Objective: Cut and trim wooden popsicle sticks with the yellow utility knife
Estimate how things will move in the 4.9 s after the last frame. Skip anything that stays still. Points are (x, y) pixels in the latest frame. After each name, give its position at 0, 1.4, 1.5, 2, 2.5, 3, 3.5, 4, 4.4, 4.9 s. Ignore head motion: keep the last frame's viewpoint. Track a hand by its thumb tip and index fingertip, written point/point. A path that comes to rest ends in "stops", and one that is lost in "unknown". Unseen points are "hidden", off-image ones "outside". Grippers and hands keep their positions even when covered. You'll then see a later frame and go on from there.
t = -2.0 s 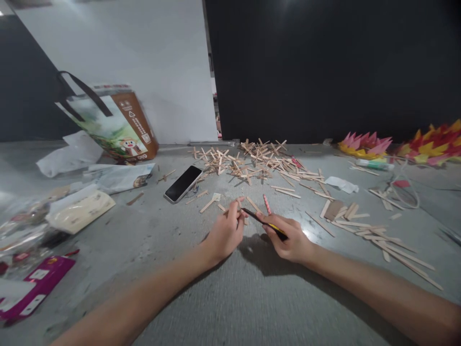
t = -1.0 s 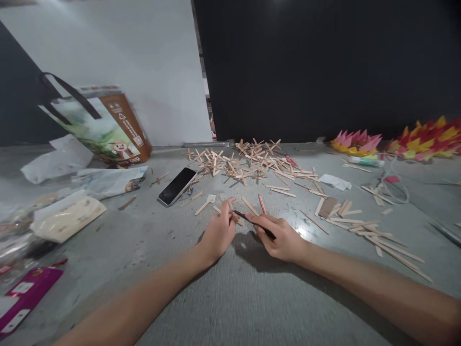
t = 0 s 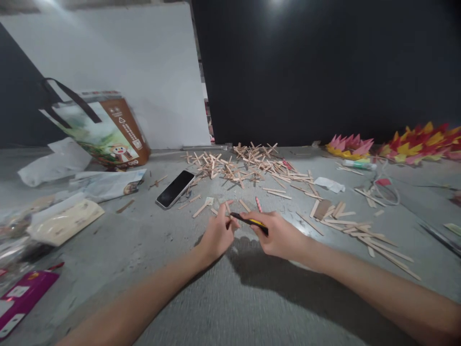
left hand: (234, 220)/(234, 204) (233, 220)/(235, 205) (234, 220)/(235, 205) (233, 222)/(236, 205) (233, 217)/(234, 200) (229, 218)/(228, 196) (233, 215)/(232, 199) (235, 211)/(235, 201) stops
right hand: (254, 228)/(239, 218) (254, 228)/(240, 218) (254, 228)/(239, 218) (255, 231)/(243, 220) (256, 232)/(243, 216) (255, 237)/(240, 217) stops

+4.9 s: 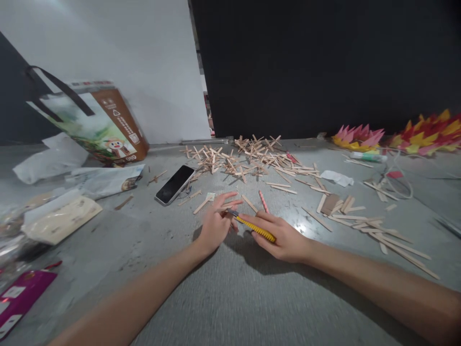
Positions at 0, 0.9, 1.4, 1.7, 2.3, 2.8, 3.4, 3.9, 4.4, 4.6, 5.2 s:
left hand: (237, 206)/(237, 197) (235, 216)/(244, 200) (234, 218)/(244, 200) (236, 216)/(244, 199) (236, 211)/(243, 199) (235, 208)/(243, 200) stops

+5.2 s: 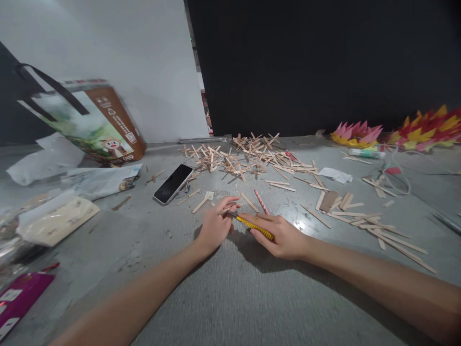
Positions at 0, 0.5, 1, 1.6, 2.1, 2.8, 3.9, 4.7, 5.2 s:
left hand: (237, 206)/(239, 203) (236, 206)/(238, 204) (236, 208)/(239, 204) (236, 208)/(238, 205) (236, 209)/(238, 205) (236, 208)/(238, 205) (234, 210)/(239, 209) (226, 221)/(239, 212) (226, 222)/(239, 213)

